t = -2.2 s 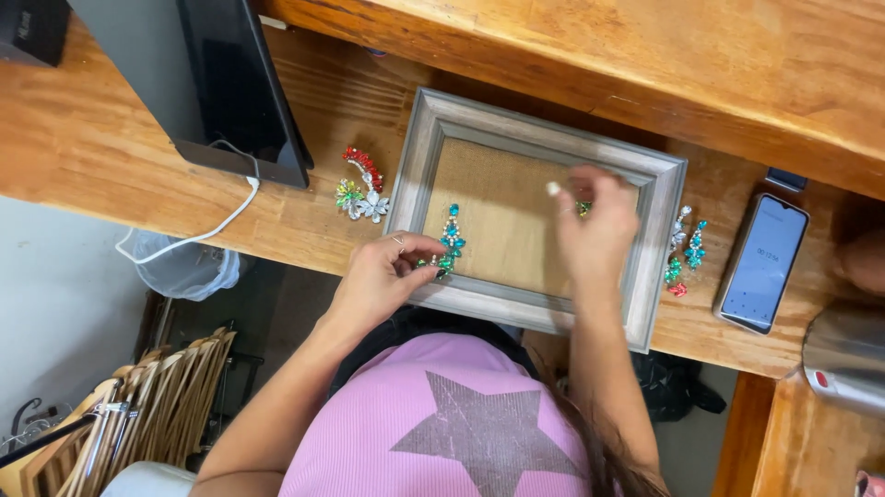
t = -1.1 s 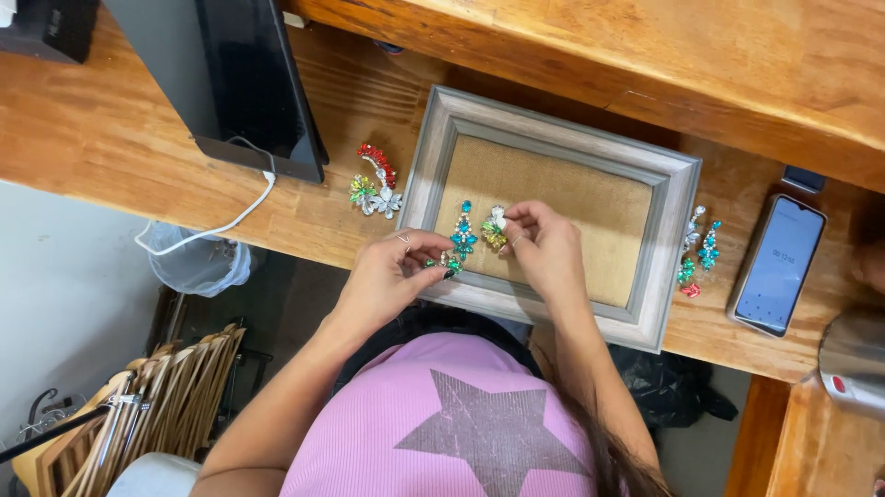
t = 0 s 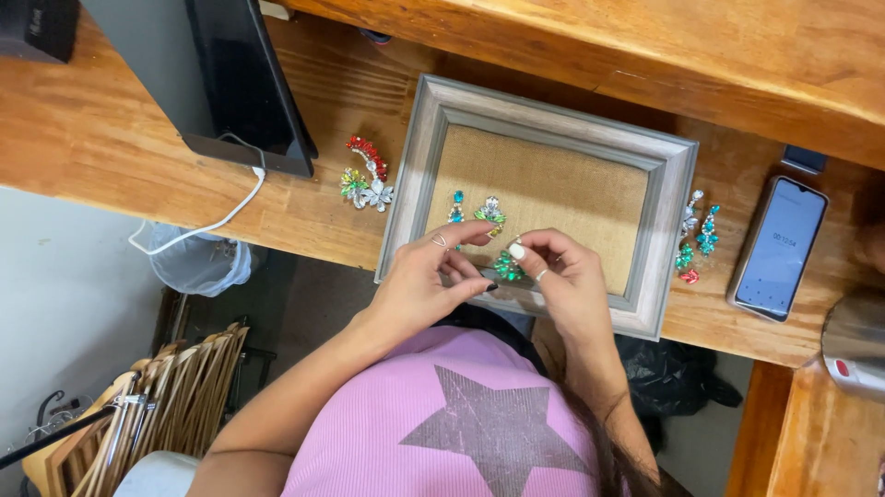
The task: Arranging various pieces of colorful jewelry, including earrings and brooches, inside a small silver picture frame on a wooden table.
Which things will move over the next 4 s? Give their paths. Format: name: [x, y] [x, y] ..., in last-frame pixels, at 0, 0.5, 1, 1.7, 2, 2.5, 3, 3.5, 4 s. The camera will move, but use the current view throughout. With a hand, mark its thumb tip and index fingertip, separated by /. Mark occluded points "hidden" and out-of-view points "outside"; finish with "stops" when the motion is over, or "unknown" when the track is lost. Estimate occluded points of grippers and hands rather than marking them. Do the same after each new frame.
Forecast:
green fan-shaped earring: [509, 264] [536, 241] stops
silver flower drop earring: [376, 193] hidden hidden [394, 180] [441, 174] [468, 171] stops
teal crystal drop earring: [708, 232] [708, 232] [708, 232] [708, 232] [708, 232] [708, 232] [708, 232] [705, 228] [649, 260]
left hand: [485, 284]/[492, 229] [394, 224]/[391, 194] [380, 188]/[383, 170] [383, 170]/[382, 163] [442, 142]/[444, 131] [475, 144]/[479, 135] [409, 193]/[420, 186] [415, 211]/[424, 204] [469, 256]/[455, 238]
right hand: [512, 249]/[514, 242] [543, 229]/[543, 223] [579, 233]/[593, 218] [596, 255]/[600, 252] [601, 265]/[603, 259] [615, 283]/[621, 273] [716, 267]/[728, 263] [715, 219]/[719, 213] [658, 247]/[670, 235]

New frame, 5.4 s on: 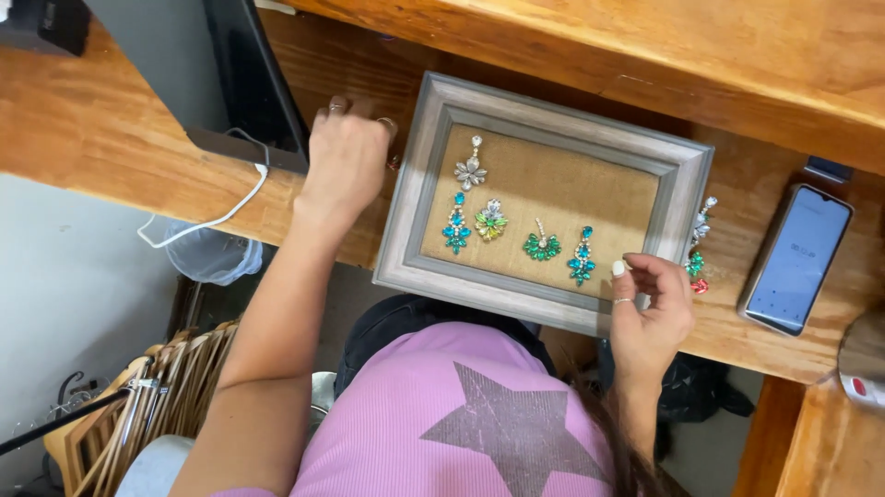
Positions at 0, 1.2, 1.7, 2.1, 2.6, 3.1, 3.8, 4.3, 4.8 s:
curved red crystal ear cuff: [391, 155] [513, 161] [518, 161] [511, 166] stops
silver flower drop earring: [701, 224] [701, 224] [706, 222] [711, 220] [561, 191] stops
green fan-shaped earring: [696, 262] [696, 262] [696, 262] [696, 262] [696, 262] [696, 262] [696, 252] [633, 213] [611, 203]
left hand: [376, 147]/[386, 146] [504, 176]/[490, 182] [512, 189]/[502, 162] [479, 215]/[483, 180] [458, 214]/[466, 186] [440, 213]/[451, 189] [430, 222]/[439, 200] [431, 232]/[437, 209] [424, 233]/[429, 208]
right hand: [623, 266]/[633, 258] [734, 237]/[742, 232] [707, 203]/[712, 198] [739, 202]/[760, 196] [565, 171]/[572, 159] [608, 174]/[639, 151] [716, 240]/[722, 247] [641, 198]/[647, 194] [681, 189]/[687, 182]

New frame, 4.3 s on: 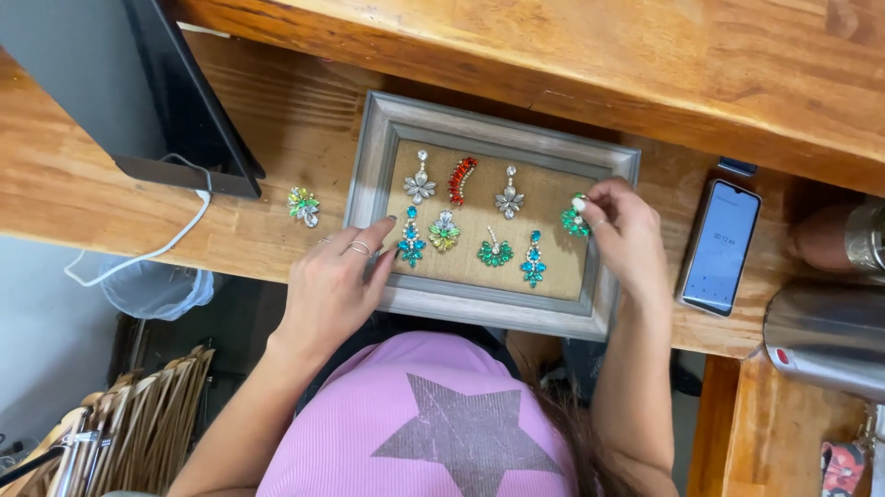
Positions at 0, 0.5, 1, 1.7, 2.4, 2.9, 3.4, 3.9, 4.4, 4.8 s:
green fan-shaped earring: [577, 220] [557, 211] stops
tiny green stud earring: [641, 214] [642, 214] [642, 214] [560, 242] [566, 249] stops
small red crystal earring: [640, 280] [640, 280] [640, 280] [640, 280] [594, 286] [560, 290] [561, 278] stops
yellow-green crystal earring: [303, 207] [303, 207] [303, 207] [303, 207] [303, 207] [303, 207] [299, 201] [314, 206] [409, 230] [482, 248]
left hand: [386, 252]/[390, 229] [379, 253]/[383, 229] [376, 251]/[379, 229] [383, 251]/[389, 227] [394, 249]/[400, 224] [347, 240]/[341, 214] [316, 230]/[303, 199] [313, 221]/[319, 203] [471, 254]/[490, 236] [473, 251]/[480, 232]
right hand: [583, 206]/[588, 201] [617, 194]/[622, 187] [649, 217]/[652, 211] [560, 245]/[567, 241] [631, 279]/[642, 277] [565, 280]/[562, 270] [571, 272]/[570, 266] [571, 273]/[588, 256] [558, 277]/[568, 266] [566, 282]/[575, 271]

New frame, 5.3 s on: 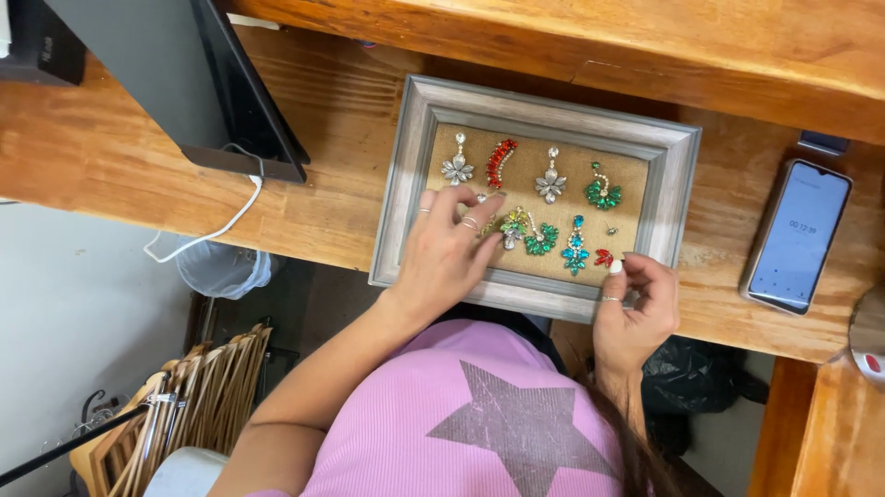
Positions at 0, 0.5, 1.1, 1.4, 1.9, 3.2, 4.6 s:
teal crystal drop earring: [446, 222] [449, 225] [404, 227] stops
teal crystal drop earring: [575, 246] [575, 246] [575, 246] [575, 246] [575, 246] [560, 302] [562, 298]
yellow-green crystal earring: [513, 228] [513, 228] [513, 228] [513, 228] [513, 228] [509, 250] [475, 278]
left hand: [495, 233]/[498, 200] [449, 255]/[457, 193] [408, 251]/[402, 191] [407, 258]/[410, 196] [433, 264]/[425, 187] [509, 262]/[525, 218] [456, 228]/[461, 213]
right hand: [623, 265]/[629, 258] [625, 264]/[633, 261] [624, 264]/[630, 256] [633, 271]/[665, 251] [605, 259]/[646, 238] [542, 295]/[539, 293] [647, 275]/[669, 263]

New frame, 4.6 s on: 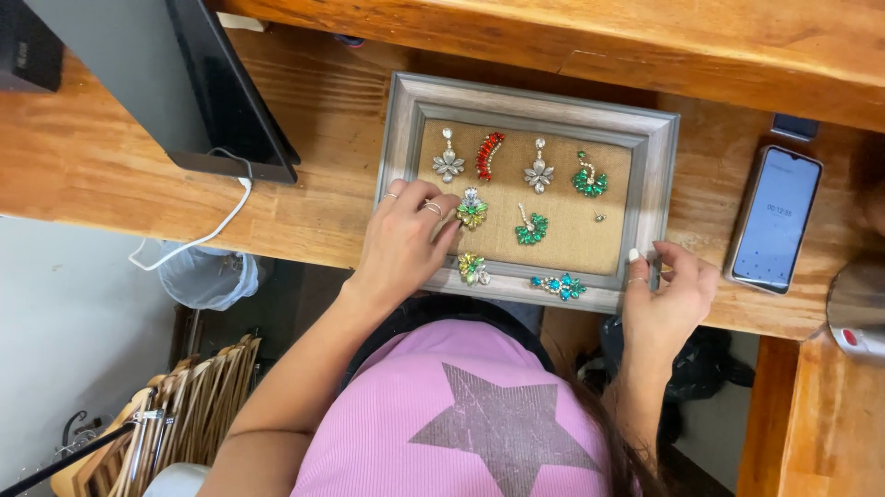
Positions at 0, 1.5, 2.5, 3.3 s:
yellow-green crystal earring: [472, 210] [473, 216] [408, 148] hidden
green fan-shaped earring: [531, 228] [655, 214] [639, 215] hidden
left hand: [453, 220]/[457, 204] [479, 226]/[479, 218] [401, 158]/[419, 138] [462, 182]/[465, 172]
right hand: [639, 260]/[659, 247] [659, 215]/[672, 204] [646, 236]/[664, 216] [589, 177]/[602, 167]

